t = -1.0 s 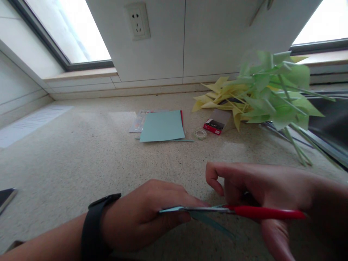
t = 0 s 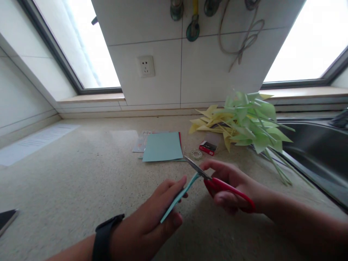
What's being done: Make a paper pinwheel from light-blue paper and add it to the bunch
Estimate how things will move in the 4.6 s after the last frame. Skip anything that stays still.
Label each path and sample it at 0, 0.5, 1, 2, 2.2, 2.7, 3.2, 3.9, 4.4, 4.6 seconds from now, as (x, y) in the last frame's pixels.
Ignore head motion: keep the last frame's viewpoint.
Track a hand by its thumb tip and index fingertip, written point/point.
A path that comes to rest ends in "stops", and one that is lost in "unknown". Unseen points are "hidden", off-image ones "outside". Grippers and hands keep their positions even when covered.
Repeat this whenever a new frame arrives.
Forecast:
red-handled scissors: (214, 183) (209, 171) (211, 172) (214, 173) (215, 175) (220, 172) (216, 166) (210, 166) (218, 165) (223, 161)
folded light-blue paper: (180, 196) (181, 198) (180, 193) (177, 194) (178, 190) (176, 204) (181, 201) (176, 187) (185, 178) (193, 180)
left hand: (182, 219)/(194, 182) (183, 223)/(189, 178) (180, 211)/(185, 173) (182, 211)/(190, 176) (181, 213)/(187, 175) (182, 247)/(172, 164) (171, 220)/(179, 181) (172, 186)/(166, 183) (174, 183)/(170, 173) (173, 194)/(156, 161)
right hand: (218, 202)/(202, 177) (193, 192)/(195, 167) (191, 188)/(193, 167) (191, 186)/(198, 169) (191, 188)/(198, 169) (196, 191)/(200, 168) (195, 182)/(198, 163) (194, 184)/(198, 165) (200, 175)/(204, 161) (204, 170)/(208, 157)

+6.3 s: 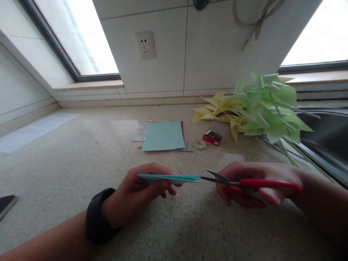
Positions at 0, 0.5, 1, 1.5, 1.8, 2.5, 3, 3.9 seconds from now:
red-handled scissors: (244, 185) (246, 185) (248, 191) (248, 198) (247, 203) (245, 201) (243, 200) (239, 201)
folded light-blue paper: (170, 178) (173, 180) (173, 185) (177, 197) (177, 202) stops
left hand: (168, 181)/(176, 180) (169, 185)/(177, 184) (170, 189)/(181, 186) (172, 202)/(186, 198) (173, 207)/(185, 206) (173, 205)/(187, 204) (174, 205)/(188, 204) (174, 207)/(188, 201)
right hand: (273, 194)/(229, 207) (291, 209)/(232, 209) (294, 220)/(235, 218) (291, 228)/(238, 227) (287, 234)/(239, 233) (290, 232)/(239, 227) (287, 228)/(241, 224) (267, 236)/(240, 224)

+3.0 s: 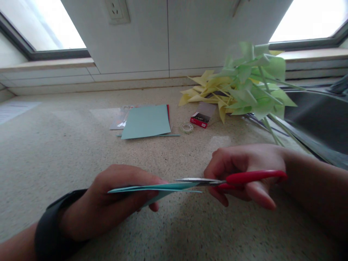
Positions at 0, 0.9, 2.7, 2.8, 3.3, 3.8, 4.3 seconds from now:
red-handled scissors: (229, 180) (226, 181) (222, 195) (222, 195) (224, 198) (225, 203) (222, 202)
folded light-blue paper: (158, 189) (160, 189) (167, 200) (167, 201) (169, 205) (176, 209) (176, 208)
left hand: (154, 195)/(168, 193) (155, 197)/(169, 189) (165, 212)/(180, 202) (165, 212)/(179, 204) (168, 217)/(181, 208) (172, 217)/(185, 213) (172, 215)/(183, 216)
right hand: (280, 209)/(227, 204) (256, 217)/(226, 204) (230, 223)/(221, 221) (225, 226)/(220, 223) (235, 244)/(227, 221) outside/(223, 224) (224, 233)/(220, 224)

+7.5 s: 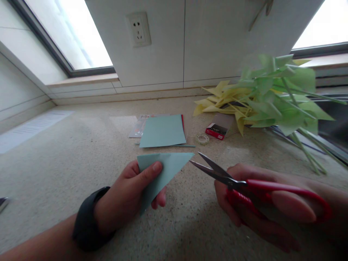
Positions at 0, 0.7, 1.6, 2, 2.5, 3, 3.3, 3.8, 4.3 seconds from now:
red-handled scissors: (250, 188) (253, 181) (262, 201) (259, 204) (256, 202) (256, 202) (256, 203) (255, 204) (255, 211)
folded light-blue paper: (162, 170) (164, 177) (175, 198) (175, 202) (174, 200) (177, 201) (176, 202) (178, 203) (188, 210)
left hand: (163, 163)/(163, 185) (166, 181)/(169, 191) (172, 202)/(174, 221) (173, 205)/(177, 223) (174, 203)/(172, 224) (173, 207)/(173, 225) (173, 206)/(179, 221) (175, 210)/(185, 216) (178, 220)/(187, 226)
right hand: (286, 206)/(240, 228) (272, 206)/(239, 214) (328, 253)/(256, 236) (334, 257)/(257, 236) (324, 247)/(256, 229) (326, 248)/(261, 230) (311, 245)/(261, 231) (291, 243)/(261, 237) unknown

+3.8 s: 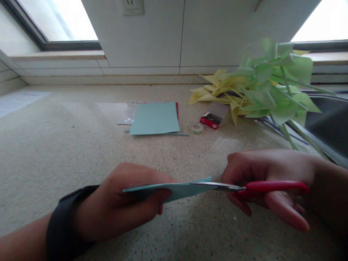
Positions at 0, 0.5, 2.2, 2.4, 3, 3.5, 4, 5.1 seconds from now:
red-handled scissors: (248, 188) (249, 196) hidden hidden (246, 204) (246, 211) hidden (244, 219)
folded light-blue paper: (170, 190) (180, 196) (184, 204) (184, 205) (186, 205) (194, 216) (194, 222) (194, 223)
left hand: (166, 196)/(177, 202) (169, 206)/(179, 212) (175, 212)/(190, 215) (175, 215)/(193, 210) (172, 215)/(196, 206) (181, 229)/(194, 223) (184, 237)/(190, 235) (186, 242)/(194, 236)

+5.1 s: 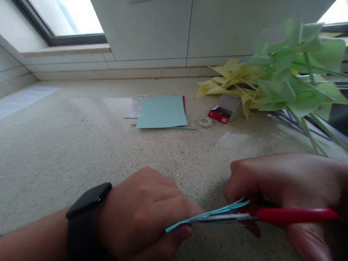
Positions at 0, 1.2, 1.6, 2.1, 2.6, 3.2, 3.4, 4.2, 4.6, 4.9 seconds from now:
red-handled scissors: (260, 215) (247, 150) (217, 143) (218, 154) hidden hidden hidden hidden hidden hidden
folded light-blue paper: (206, 216) (188, 188) (185, 167) (186, 153) (188, 156) (177, 165) (174, 162) (175, 155) (179, 162) (179, 164)
left hand: (199, 234)/(205, 229) (185, 186)/(192, 202) (179, 172)/(189, 177) (173, 173)/(195, 160) (172, 161)/(190, 152) (174, 178)/(183, 150) (173, 168)/(169, 151) (158, 140)/(146, 147) (162, 156)/(146, 160) (180, 185)/(161, 153)

